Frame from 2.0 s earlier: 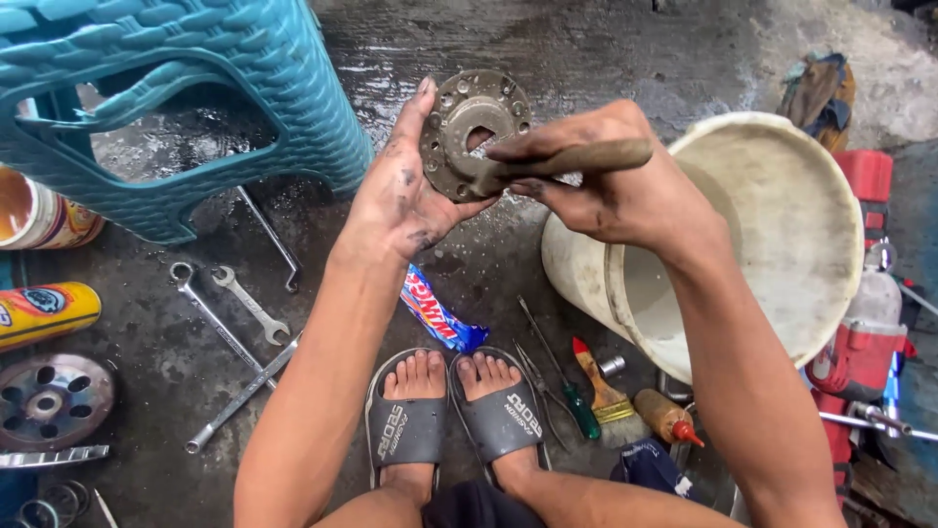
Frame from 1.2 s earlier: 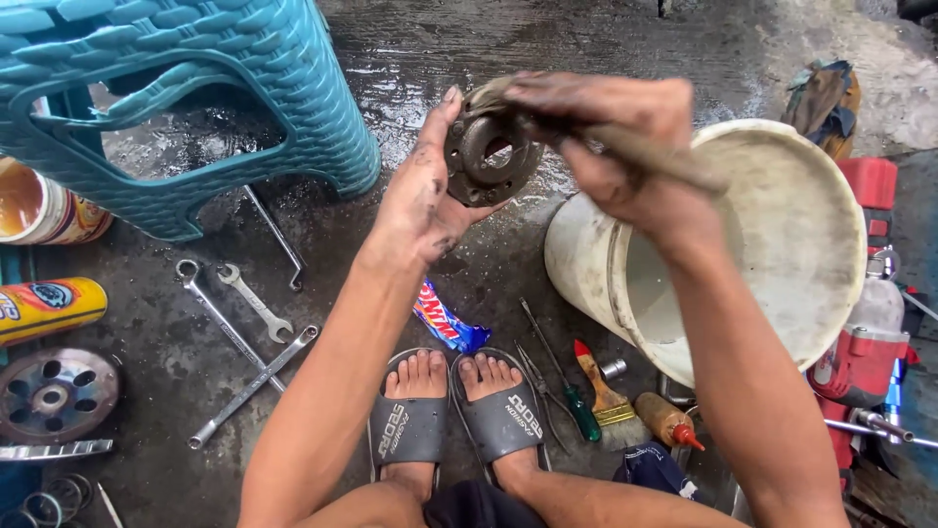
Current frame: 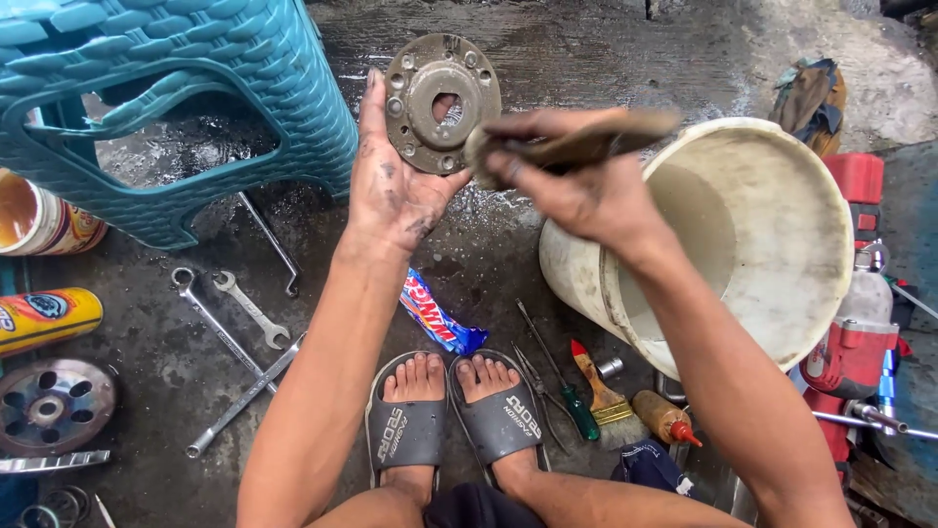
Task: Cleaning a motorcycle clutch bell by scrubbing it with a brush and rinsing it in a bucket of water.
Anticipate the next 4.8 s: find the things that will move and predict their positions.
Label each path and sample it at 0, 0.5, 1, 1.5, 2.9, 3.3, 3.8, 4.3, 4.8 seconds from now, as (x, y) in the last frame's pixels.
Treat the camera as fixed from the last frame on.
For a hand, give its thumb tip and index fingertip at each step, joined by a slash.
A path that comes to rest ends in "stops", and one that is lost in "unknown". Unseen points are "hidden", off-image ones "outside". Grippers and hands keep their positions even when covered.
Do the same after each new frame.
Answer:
round metal clutch plate: (443, 104) (484, 127) (479, 136) (448, 144) (449, 148) (405, 140) (474, 114) outside (565, 118)
dirty brown wooden-handled brush: (572, 147) (553, 173) (561, 157) (579, 170) (513, 230) (539, 252) (550, 253) stops
left hand: (379, 83)/(419, 71) (432, 99)/(471, 88) (422, 99)/(462, 97) (401, 78)/(437, 84) (396, 99)/(475, 80) (354, 99)/(421, 71) outside outside (524, 53)/(590, 36)
right hand: (482, 178)/(466, 151) (484, 155)/(473, 117) (511, 196)/(470, 165) (486, 184)/(472, 150) (492, 219)/(443, 196) (501, 249)/(501, 201) (489, 294)/(486, 258) (650, 207)/(640, 212) (743, 85)/(749, 95)

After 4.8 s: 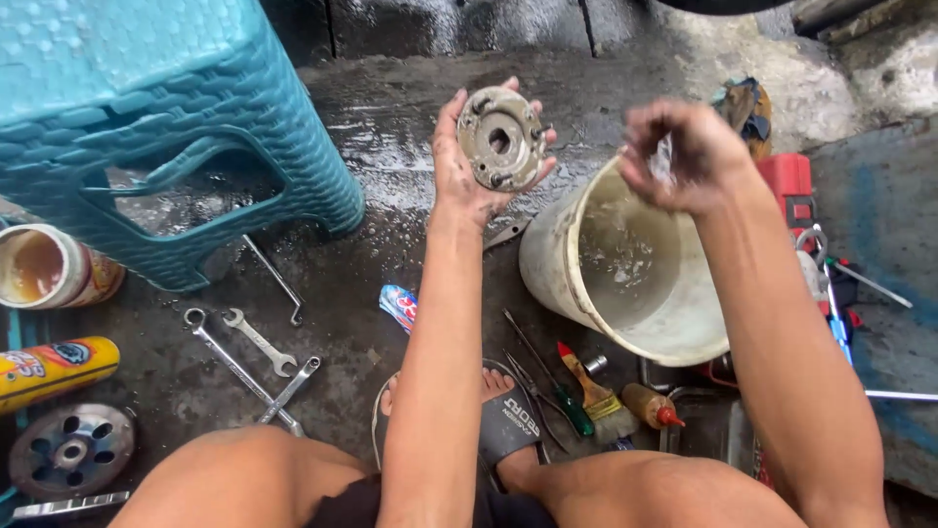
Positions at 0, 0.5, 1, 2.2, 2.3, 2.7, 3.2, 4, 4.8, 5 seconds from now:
round metal clutch plate: (500, 139) (499, 116) (506, 110) (489, 117) (490, 115) (513, 119) (496, 115) (515, 113) (512, 97) (522, 93)
left hand: (457, 92)/(509, 74) (458, 76)/(506, 58) (470, 84)/(525, 57) (455, 82)/(506, 50) (459, 80)/(507, 52) (483, 77)/(531, 63) (447, 78)/(472, 81) (471, 74)/(494, 77) (461, 78)/(482, 74) (471, 72)/(493, 67)
right hand: (628, 96)/(633, 103) (602, 84)/(581, 105) (622, 198)/(617, 203) (604, 220)/(599, 234) (614, 195)/(613, 206) (576, 27)/(540, 53) (635, 196)/(629, 220) (552, 41)/(523, 62) (653, 122)/(644, 123) (621, 16)/(584, 35)

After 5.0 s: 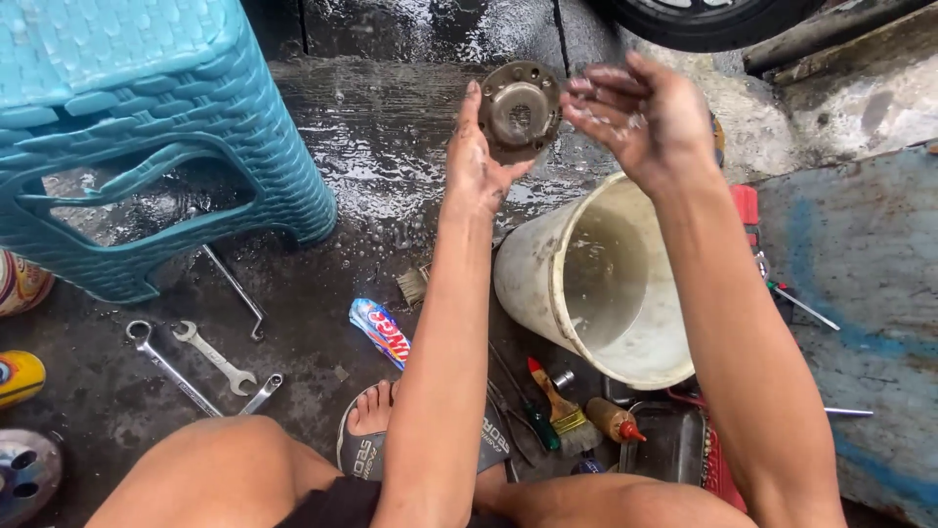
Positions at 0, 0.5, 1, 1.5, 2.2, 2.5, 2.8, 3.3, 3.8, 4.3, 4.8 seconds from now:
round metal clutch plate: (519, 111) (513, 120) (634, 240) hidden hidden hidden hidden (599, 251) (557, 248) (609, 258) (801, 242)
left hand: (472, 88)/(490, 82) (482, 78)/(499, 75) (641, 228)/(623, 225) (672, 199)/(662, 185) (706, 155)/(701, 150) (707, 151)/(704, 141) (656, 127)/(670, 108) (626, 114)/(649, 98) (618, 120)/(641, 102) (582, 110)/(600, 88) (564, 92)/(582, 66)
right hand: (626, 50)/(588, 63) (620, 172)/(634, 105) (581, 269)/(650, 191) (580, 257)/(596, 214) (563, 275)/(565, 251) (559, 277)/(555, 261) (569, 291)/(565, 273) (609, 208)/(584, 221) (546, 259)/(568, 252) (630, 302)/(601, 223) (901, 252)/(782, 174)

